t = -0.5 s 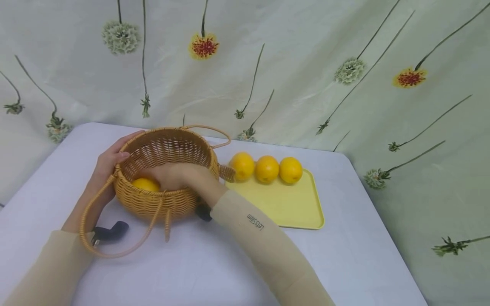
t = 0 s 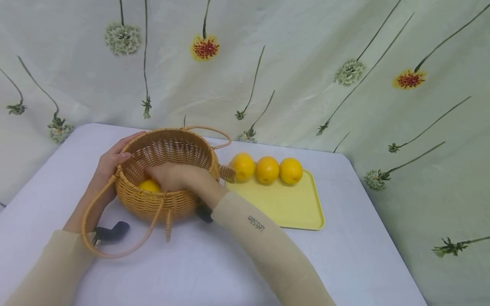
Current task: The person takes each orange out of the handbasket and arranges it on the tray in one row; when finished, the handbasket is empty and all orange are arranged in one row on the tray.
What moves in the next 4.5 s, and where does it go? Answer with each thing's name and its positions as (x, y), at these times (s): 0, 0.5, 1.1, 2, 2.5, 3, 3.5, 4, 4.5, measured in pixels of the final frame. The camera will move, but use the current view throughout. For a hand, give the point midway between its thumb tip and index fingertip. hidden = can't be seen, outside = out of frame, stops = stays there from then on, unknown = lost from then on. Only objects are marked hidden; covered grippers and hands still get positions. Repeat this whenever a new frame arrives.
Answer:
orange: (149, 187) (152, 178) (181, 154) (239, 155) (256, 159) (286, 158) (305, 158) (318, 162) (311, 171)
right hand: (142, 187) (146, 179) (173, 154) (230, 154) (247, 158) (275, 156) (295, 155) (308, 160) (301, 170)

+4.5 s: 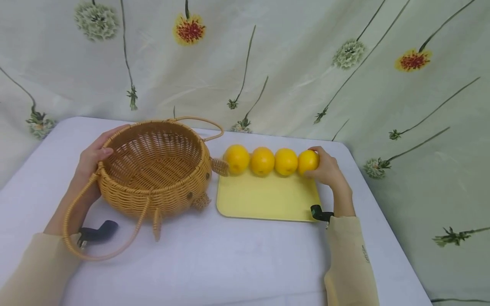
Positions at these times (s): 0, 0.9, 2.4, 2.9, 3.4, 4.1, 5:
wicker handbasket: (154, 168) (155, 167) (155, 155) (148, 152) (149, 149) (148, 145) (148, 143)
yellow tray: (267, 190) (267, 190) (273, 189) (273, 189) (273, 189) (279, 187) (283, 183)
left hand: (113, 137) (111, 139) (106, 157) (128, 152) (153, 158) (153, 168) (160, 161)
right hand: (298, 161) (302, 170) (303, 170) (304, 173) (305, 173) (310, 171) (314, 168)

